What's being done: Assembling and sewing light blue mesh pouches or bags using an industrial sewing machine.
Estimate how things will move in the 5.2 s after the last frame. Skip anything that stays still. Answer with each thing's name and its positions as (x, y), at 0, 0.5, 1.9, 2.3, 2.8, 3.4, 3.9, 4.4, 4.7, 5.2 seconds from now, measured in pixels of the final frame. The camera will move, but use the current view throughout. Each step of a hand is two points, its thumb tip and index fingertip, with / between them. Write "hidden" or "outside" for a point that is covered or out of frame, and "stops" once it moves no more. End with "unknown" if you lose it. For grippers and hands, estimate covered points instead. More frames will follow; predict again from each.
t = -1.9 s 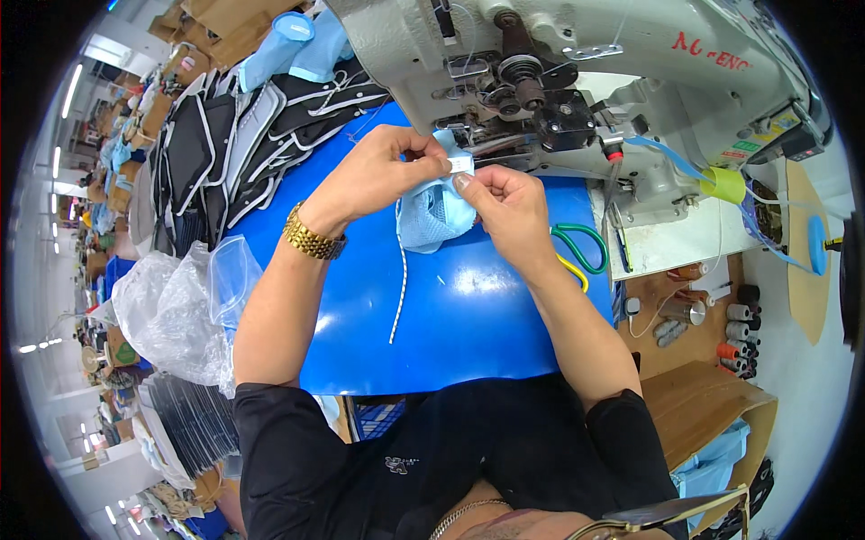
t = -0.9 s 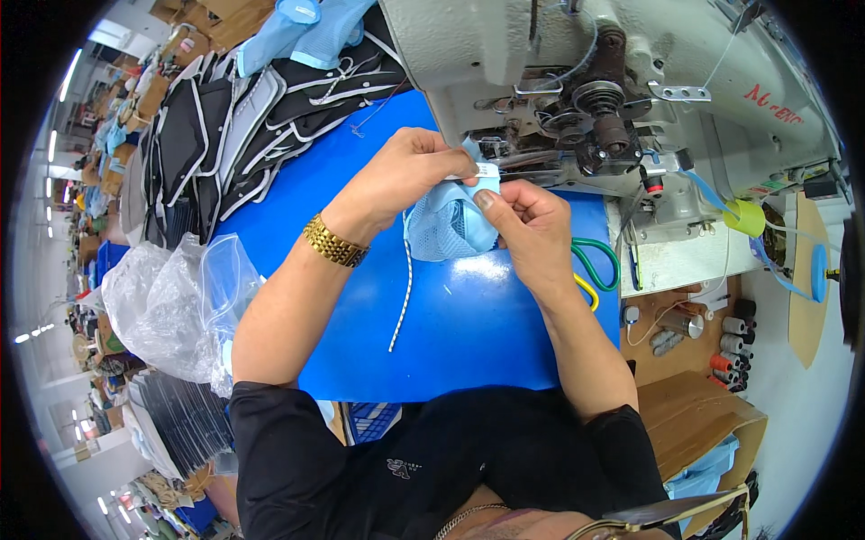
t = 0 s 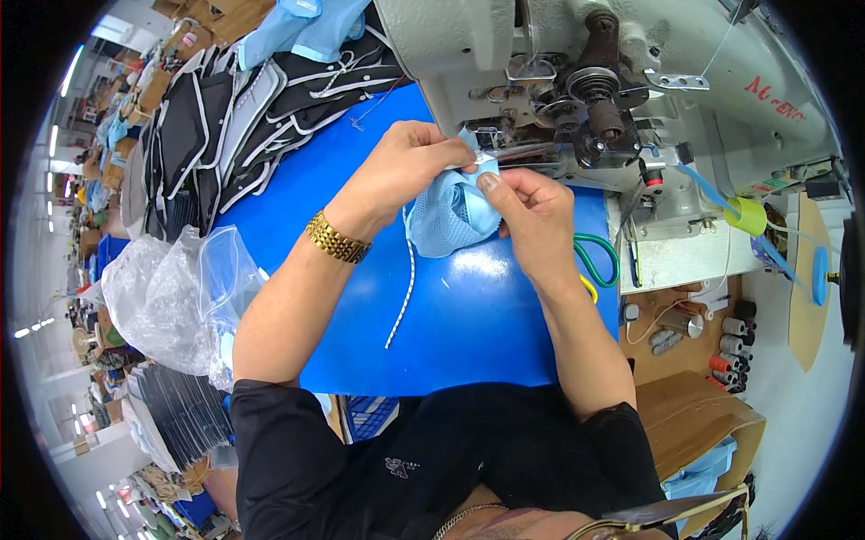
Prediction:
light blue mesh pouch with drawstring: (451, 208) (451, 205) (462, 201) (464, 200) (461, 202) (464, 186) (461, 195) (461, 205) (456, 200) (457, 207)
left hand: (471, 155)/(472, 169) (469, 150)/(468, 162) (446, 186)/(475, 171) (458, 187)/(478, 169) (457, 190)/(477, 171) (444, 217)/(454, 206) (476, 222)/(464, 175) (440, 190)/(476, 166) (433, 196)/(463, 162) (446, 192)/(472, 170)
right hand: (481, 182)/(474, 189) (484, 172)/(478, 182) (487, 195)/(484, 193) (488, 189)/(486, 189) (489, 190)/(501, 195) (489, 204)/(500, 197) (487, 219)/(477, 196) (482, 217)/(477, 207) stops

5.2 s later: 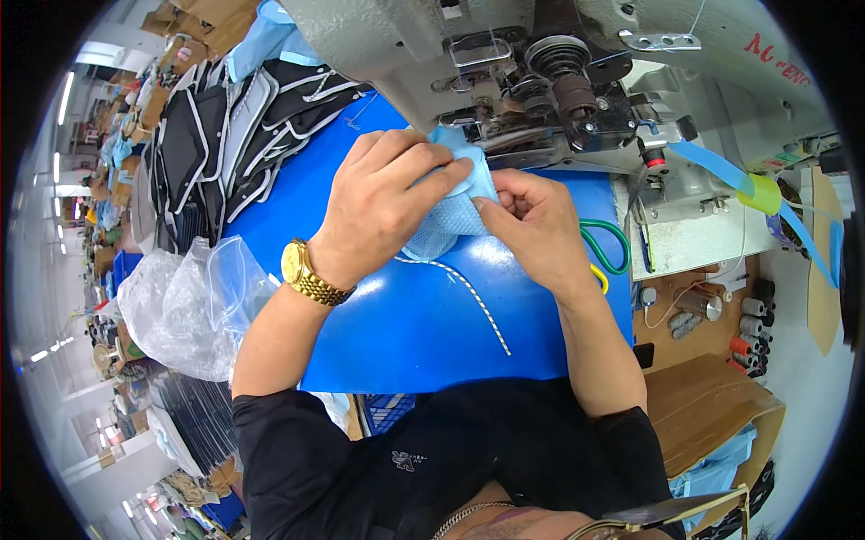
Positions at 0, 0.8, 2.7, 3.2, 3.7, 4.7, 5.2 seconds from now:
light blue mesh pouch with drawstring: (450, 202) (459, 193) (448, 200) (452, 200) (458, 201) (464, 186) (462, 182)
right hand: (476, 206)/(470, 193) (480, 191)/(478, 181) (491, 228)/(485, 216) (479, 193)/(491, 203) (478, 197)/(473, 195) (483, 179)/(482, 177) (481, 172)/(489, 178)

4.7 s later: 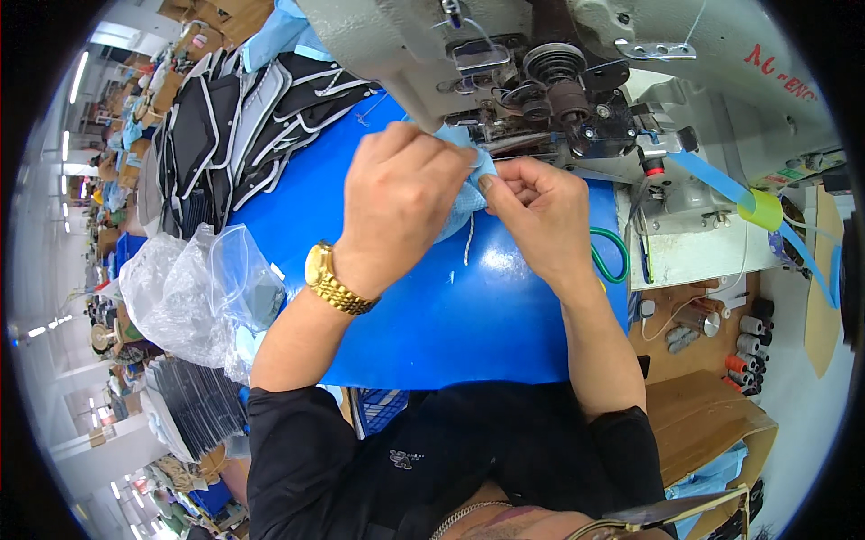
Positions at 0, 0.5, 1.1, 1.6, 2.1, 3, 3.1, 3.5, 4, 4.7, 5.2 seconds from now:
light blue mesh pouch with drawstring: (468, 186) (466, 182) (467, 168) (466, 167) (458, 170) (455, 158) (453, 158) (450, 150) (445, 147) (442, 158) (444, 165)
left hand: (448, 176)/(466, 153) (445, 179)/(464, 163) (445, 204)/(463, 188) (451, 197)/(468, 182) (458, 178)/(456, 155) (457, 193)/(468, 179) (461, 192)/(470, 178) (468, 185)/(476, 170) (473, 181)/(480, 165) (460, 206)/(468, 176) (446, 201)/(470, 181)
right hand: (486, 181)/(486, 179) (485, 174)/(492, 181) (476, 206)/(484, 207) (482, 207)/(482, 213) (481, 185)/(485, 188) (487, 195)/(485, 189) (487, 189)/(485, 184) (492, 179)/(490, 178) (494, 176)/(495, 180) (492, 172)/(491, 179) (489, 171)/(482, 181)

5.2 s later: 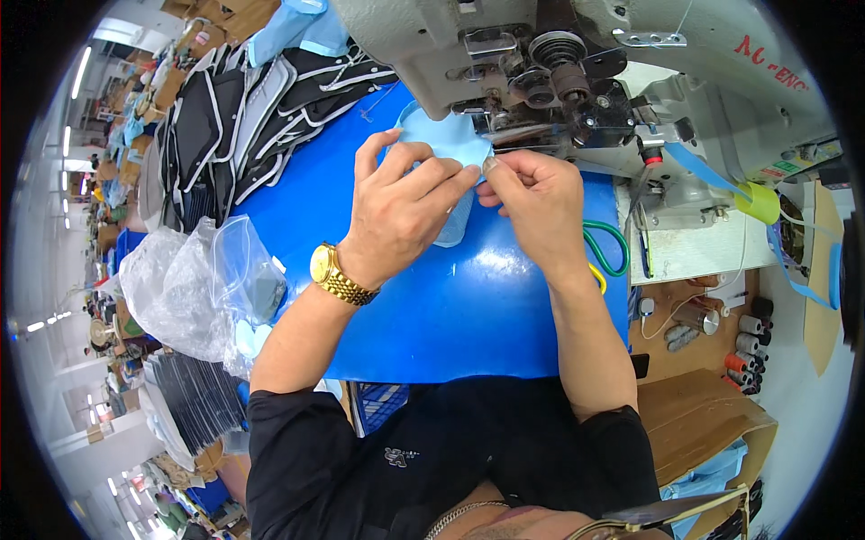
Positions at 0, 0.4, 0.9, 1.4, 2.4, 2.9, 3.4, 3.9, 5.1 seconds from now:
light blue mesh pouch with drawstring: (449, 155) (452, 154) (448, 148) (447, 169) (454, 177) (453, 177) (453, 176) (456, 171) (457, 153)
left hand: (450, 191)/(474, 171) (461, 190)/(479, 172) (467, 187)/(483, 168) (462, 208)/(452, 187) (459, 184)/(473, 164) (472, 183)/(484, 158) (473, 180)/(480, 152) (474, 177)/(478, 159) (479, 175)/(487, 159)
right hand: (492, 162)/(486, 172) (496, 159)/(486, 164) (514, 180)/(502, 168) (632, 186)/(628, 170) (473, 208)/(479, 160) (479, 207)/(481, 155) (479, 210)/(476, 153) (482, 212)/(474, 155) (495, 204)/(477, 155)

